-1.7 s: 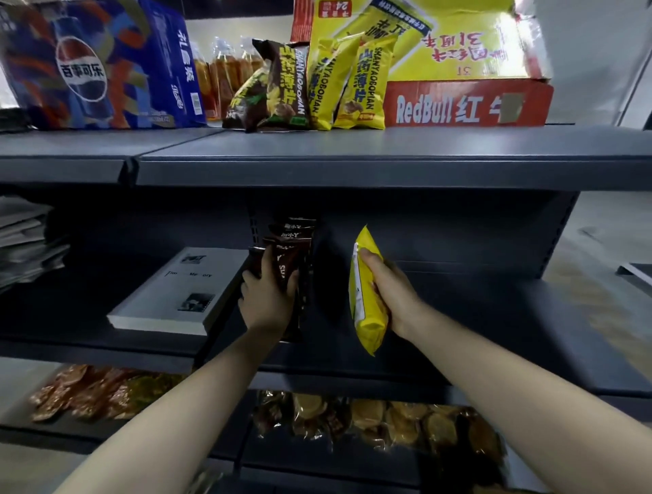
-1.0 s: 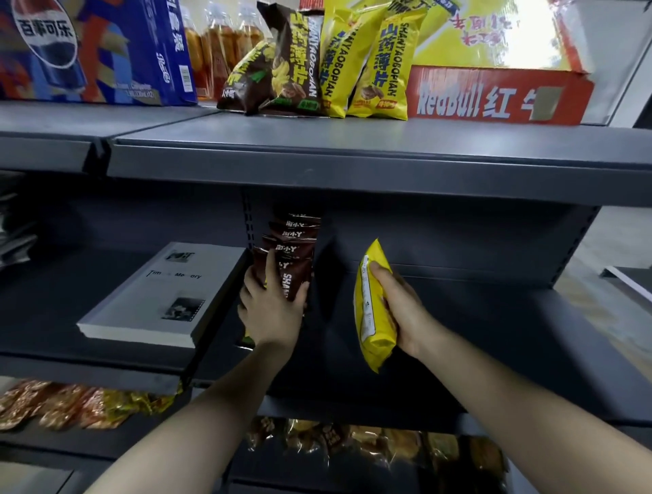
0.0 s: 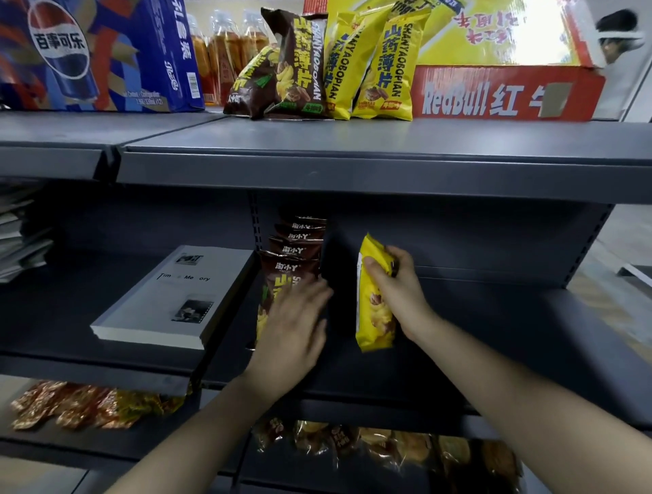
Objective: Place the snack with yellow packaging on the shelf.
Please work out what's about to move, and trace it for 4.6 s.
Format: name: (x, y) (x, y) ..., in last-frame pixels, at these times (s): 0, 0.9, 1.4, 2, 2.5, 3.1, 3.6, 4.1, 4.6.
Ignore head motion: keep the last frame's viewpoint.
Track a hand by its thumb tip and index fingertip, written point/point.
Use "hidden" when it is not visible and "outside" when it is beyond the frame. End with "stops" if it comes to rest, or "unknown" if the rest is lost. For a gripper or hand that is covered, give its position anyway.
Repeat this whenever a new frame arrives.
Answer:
yellow snack bag: (375, 293) (340, 250) (347, 250) (346, 251) (342, 259) (342, 258) (341, 250) stops
left hand: (326, 319)/(330, 287) (355, 284)/(319, 265) (347, 274)/(327, 262) (352, 269)/(343, 268) (352, 284)/(318, 257) (370, 303)/(334, 281) (360, 310)/(343, 294) (447, 353)/(452, 350) outside
right hand: (368, 257)/(384, 246) (333, 237)/(359, 234) (342, 272)/(347, 262) (347, 261)/(356, 241) (351, 296)/(355, 262) (339, 275)/(339, 221) (365, 253)/(366, 228) (441, 304)/(433, 284) (639, 468)/(612, 448)

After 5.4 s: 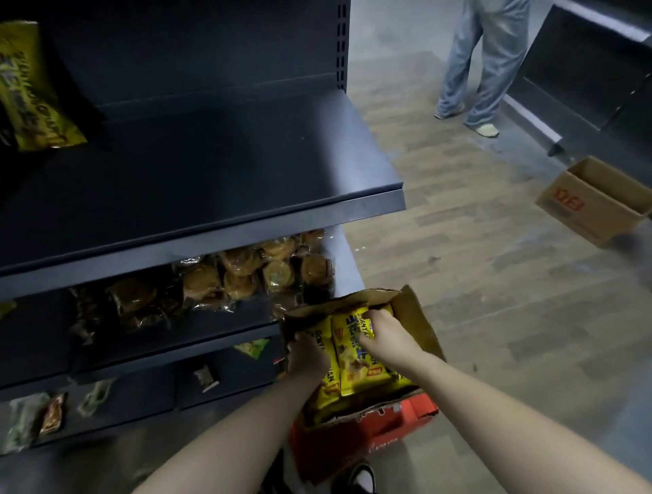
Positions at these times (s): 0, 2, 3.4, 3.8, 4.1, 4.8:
yellow snack bag: (322, 367) hidden outside outside outside outside
yellow snack bag: (357, 351) hidden (11, 167) outside outside outside

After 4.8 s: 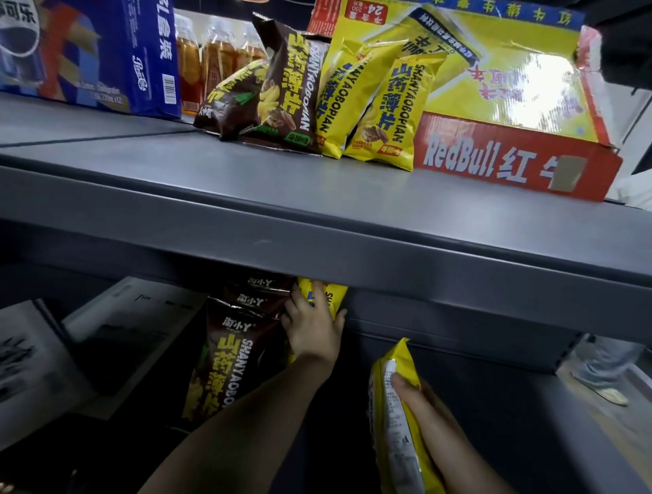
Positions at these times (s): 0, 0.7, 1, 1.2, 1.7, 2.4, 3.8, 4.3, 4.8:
yellow snack bag: (318, 316) (317, 318) (313, 321) (322, 286) stops
yellow snack bag: (403, 423) (399, 453) (385, 398) (357, 363) (311, 333) (316, 327) (315, 353) stops
left hand: (345, 321)/(315, 304) (321, 360)/(308, 300) (328, 408)/(318, 348) (300, 411)/(318, 363) (317, 374)/(298, 334) (310, 357)/(296, 327) outside outside outside
right hand: (387, 374)/(385, 368) (382, 389)/(378, 380) (373, 343)/(381, 329) (337, 318)/(373, 301) (296, 326)/(337, 306) (306, 328)/(302, 327) outside outside outside

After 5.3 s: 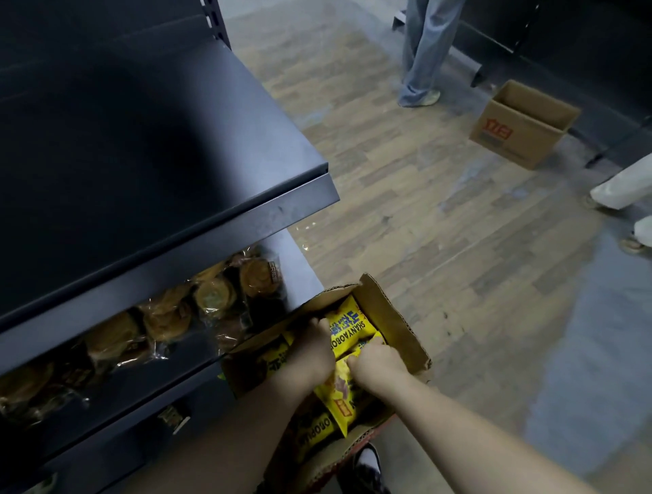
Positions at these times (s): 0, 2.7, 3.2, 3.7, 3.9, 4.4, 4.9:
yellow snack bag: (346, 385) (251, 481) outside hidden hidden outside outside
right hand: (352, 352)/(375, 350) (180, 326)/(192, 287) unknown

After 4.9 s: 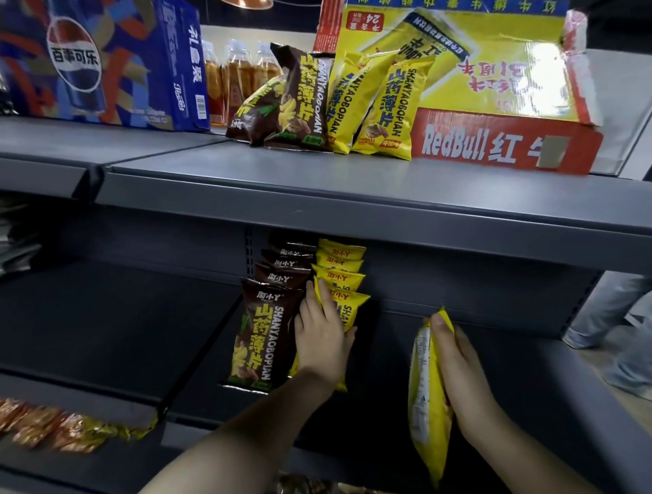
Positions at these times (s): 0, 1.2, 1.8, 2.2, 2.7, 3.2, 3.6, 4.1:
yellow snack bag: (331, 331) (331, 331) (312, 301) stops
yellow snack bag: (431, 397) (402, 410) (348, 365) (321, 336) (330, 336) (325, 338) (322, 336) (315, 333)
left hand: (357, 340)/(317, 291) (340, 381)/(338, 297) (301, 362)/(317, 320) (329, 403)/(306, 329) (342, 414)/(306, 334) (339, 396)/(297, 323) (348, 389)/(309, 329) (340, 399)/(313, 336)
right hand: (435, 313)/(426, 313) (402, 325)/(397, 321) (347, 299)/(369, 300) (317, 284)/(361, 295) (317, 321)/(352, 287) (303, 331)/(359, 281) (313, 350)/(313, 307) (310, 353)/(315, 308)

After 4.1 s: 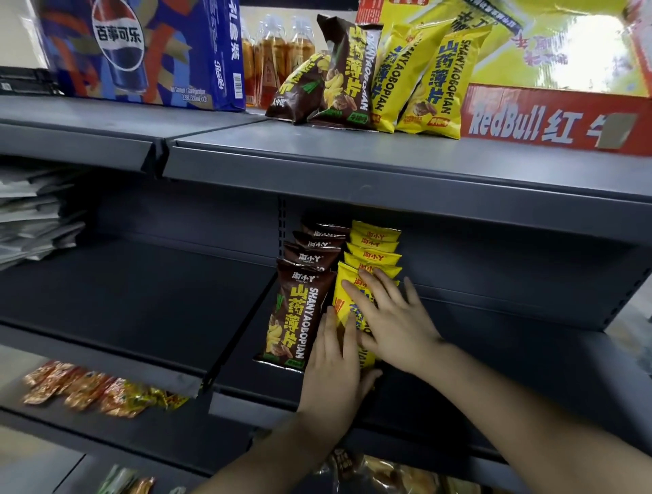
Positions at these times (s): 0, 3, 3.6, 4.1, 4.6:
left hand: (379, 378)/(352, 316) outside outside outside outside
right hand: (350, 333)/(354, 289) outside outside outside outside

